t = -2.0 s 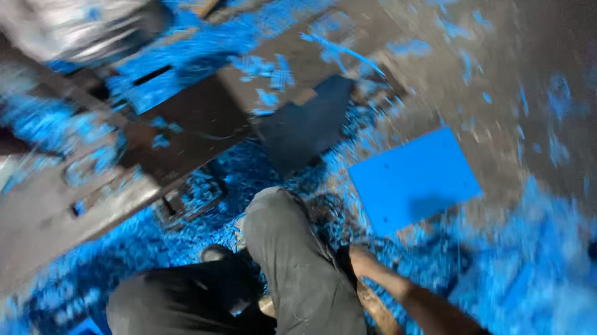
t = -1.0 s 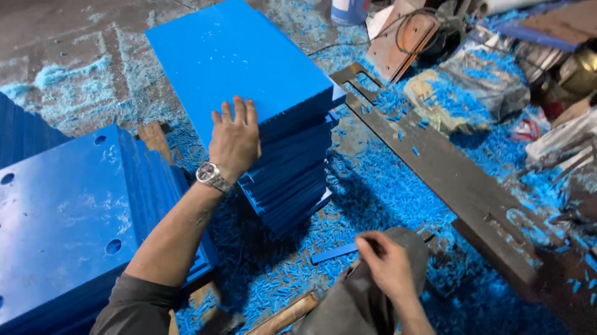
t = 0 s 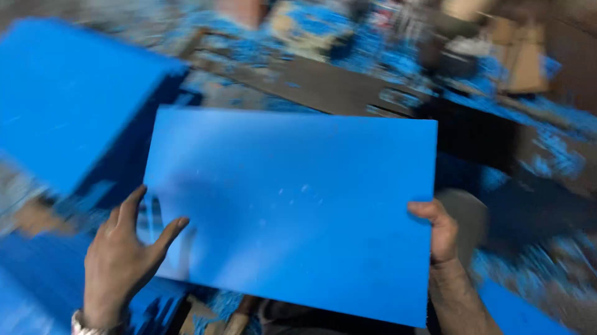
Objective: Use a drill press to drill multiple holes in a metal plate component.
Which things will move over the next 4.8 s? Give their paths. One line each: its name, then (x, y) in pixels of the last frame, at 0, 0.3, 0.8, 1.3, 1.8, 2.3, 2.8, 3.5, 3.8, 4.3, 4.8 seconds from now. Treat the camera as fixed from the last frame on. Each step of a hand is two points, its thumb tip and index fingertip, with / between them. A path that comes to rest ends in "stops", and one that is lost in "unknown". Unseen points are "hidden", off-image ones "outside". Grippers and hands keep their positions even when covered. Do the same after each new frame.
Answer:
large blue plastic sheet: (291, 209) (340, 237) (373, 230) (357, 232) (374, 243) stops
dark metal plate with holes and tabs: (532, 212) (532, 212) (532, 212) (546, 198) (569, 224) (570, 269) (510, 268) outside outside (501, 323) (380, 266)
left hand: (187, 223)/(142, 195) (267, 215)/(237, 192) (310, 190)/(288, 177) (306, 189)/(282, 176) (517, 269)/(508, 261) (513, 256)/(515, 274) (510, 282)/(496, 288) outside outside (349, 263)/(357, 241) (270, 227)/(281, 215)
right hand: (417, 209)/(426, 221) (448, 250)/(455, 261) (513, 238)/(498, 259) (578, 178)/(568, 184) (564, 222)/(545, 228) (560, 283)/(541, 301) (502, 278)/(513, 297) outside outside outside outside/(485, 312)

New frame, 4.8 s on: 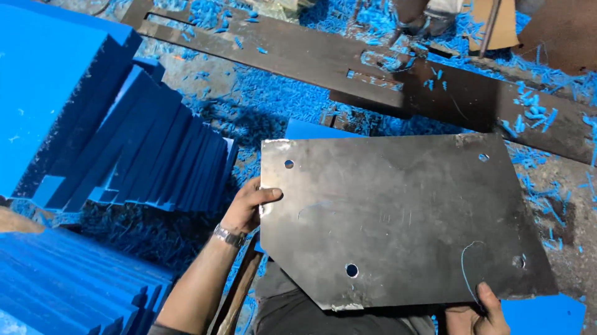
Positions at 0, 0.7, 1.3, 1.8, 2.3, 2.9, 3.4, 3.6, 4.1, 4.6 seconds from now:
dark metal plate with holes and tabs: (396, 221) (392, 210) (385, 209) (390, 211) (440, 137) (437, 161) (453, 179) (433, 175) (420, 155) (396, 147)
left hand: (274, 195)/(284, 183) (279, 171)/(286, 165) (275, 163)/(281, 159) (271, 155)/(274, 147) (269, 98)/(276, 103) (251, 113)/(256, 139) (412, 212)/(428, 162) (562, 166)/(561, 129) (519, 120)/(488, 95) (534, 114)/(501, 92)
right hand: (482, 294)/(485, 262) (467, 292)/(468, 259) (452, 288)/(442, 262) (507, 290)/(490, 268) outside outside outside/(579, 223) outside/(581, 203) (496, 224)/(503, 224) (471, 214)/(496, 218)

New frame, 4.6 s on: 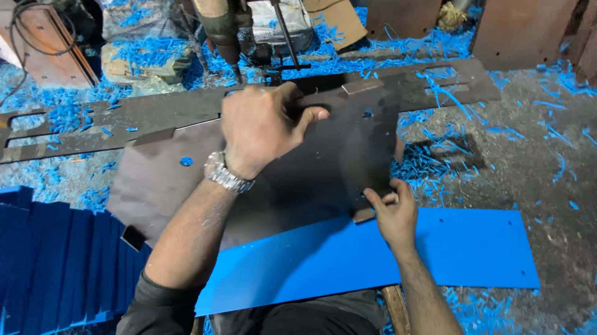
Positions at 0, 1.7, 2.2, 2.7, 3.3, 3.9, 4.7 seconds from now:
dark metal plate with holes and tabs: (266, 172) (353, 160) (282, 196) (266, 195) (243, 204) (240, 202) (255, 191)
hammer with dark handle: hidden hidden hidden outside (565, 176) (540, 165) (539, 236)
left hand: (321, 113)/(293, 105) (428, 120)/(399, 110) (417, 148)/(399, 121) (366, 156)/(338, 145) (365, 168)/(340, 158) (360, 163)/(333, 157) (344, 153)/(325, 130)

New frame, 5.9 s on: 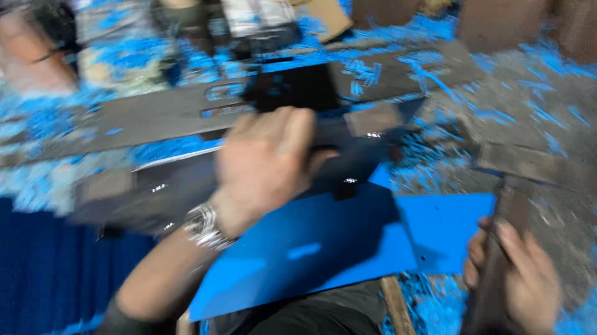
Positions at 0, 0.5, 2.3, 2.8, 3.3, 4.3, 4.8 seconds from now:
dark metal plate with holes and tabs: (247, 177) (274, 174) (297, 126) (297, 133) (288, 155) (274, 185) (302, 169)
hammer with dark handle: (504, 228) (325, 129) hidden hidden (352, 80) (286, 119) (412, 166)
left hand: (329, 147)/(306, 124) (300, 111)/(314, 131) (371, 69)/(343, 50) (373, 75)/(346, 45) (361, 117)/(359, 116) (366, 163)/(376, 171) (394, 129)/(387, 124)
right hand: (509, 231)/(483, 221) (352, 192)/(345, 159) unknown

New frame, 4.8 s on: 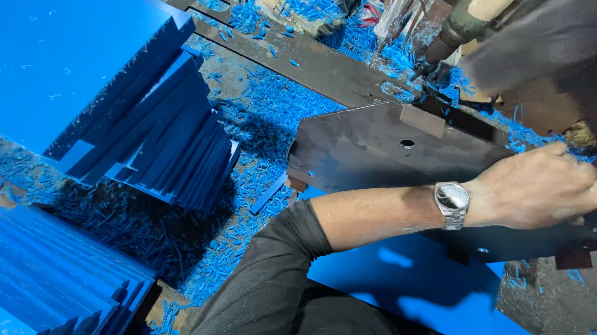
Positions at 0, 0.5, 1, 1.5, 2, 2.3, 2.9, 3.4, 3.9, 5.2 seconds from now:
dark metal plate with holes and tabs: (438, 181) (447, 178) (473, 183) (483, 191) (465, 168) (417, 176) (366, 192) (370, 203) (372, 199) (369, 197)
hammer with dark handle: (585, 243) outside (550, 333) outside outside outside outside outside outside outside
left hand: (574, 205)/(571, 197) (565, 200)/(581, 165) (580, 208)/(576, 175) (588, 219)/(579, 185) (565, 189)/(551, 151) (504, 184)/(488, 151) (442, 191)/(424, 164) (421, 229)/(433, 197) (422, 226)/(436, 195) (423, 221)/(436, 189)

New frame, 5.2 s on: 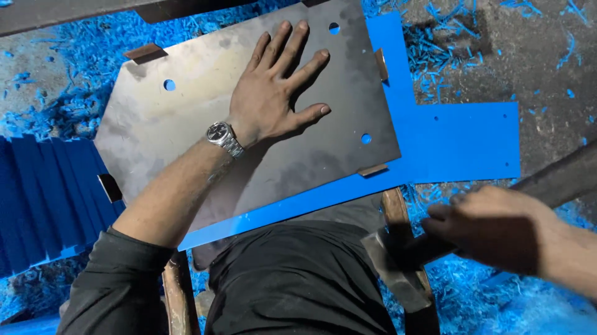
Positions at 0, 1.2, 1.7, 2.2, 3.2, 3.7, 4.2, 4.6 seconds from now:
dark metal plate with holes and tabs: (252, 116) (238, 126) (280, 142) (276, 143) (271, 139) (273, 134) (263, 148) (254, 158)
hammer with dark handle: (452, 237) (443, 223) (347, 211) (272, 276) (246, 254) (251, 258) (249, 278) (152, 155)
left hand: (329, 104)/(327, 49) (304, 120)/(306, 65) (165, 139)/(106, 117) (129, 124)/(144, 126) (128, 117)/(148, 122) (127, 111)/(147, 117) (109, 128)/(148, 131) (178, 196)/(182, 181)
right hand: (455, 233)/(444, 225) (469, 230)/(438, 204) (358, 230)/(346, 193) (267, 298)/(258, 261) (243, 280)/(236, 249) (239, 279)/(229, 248) (254, 296)/(244, 269) (143, 171)/(179, 171)

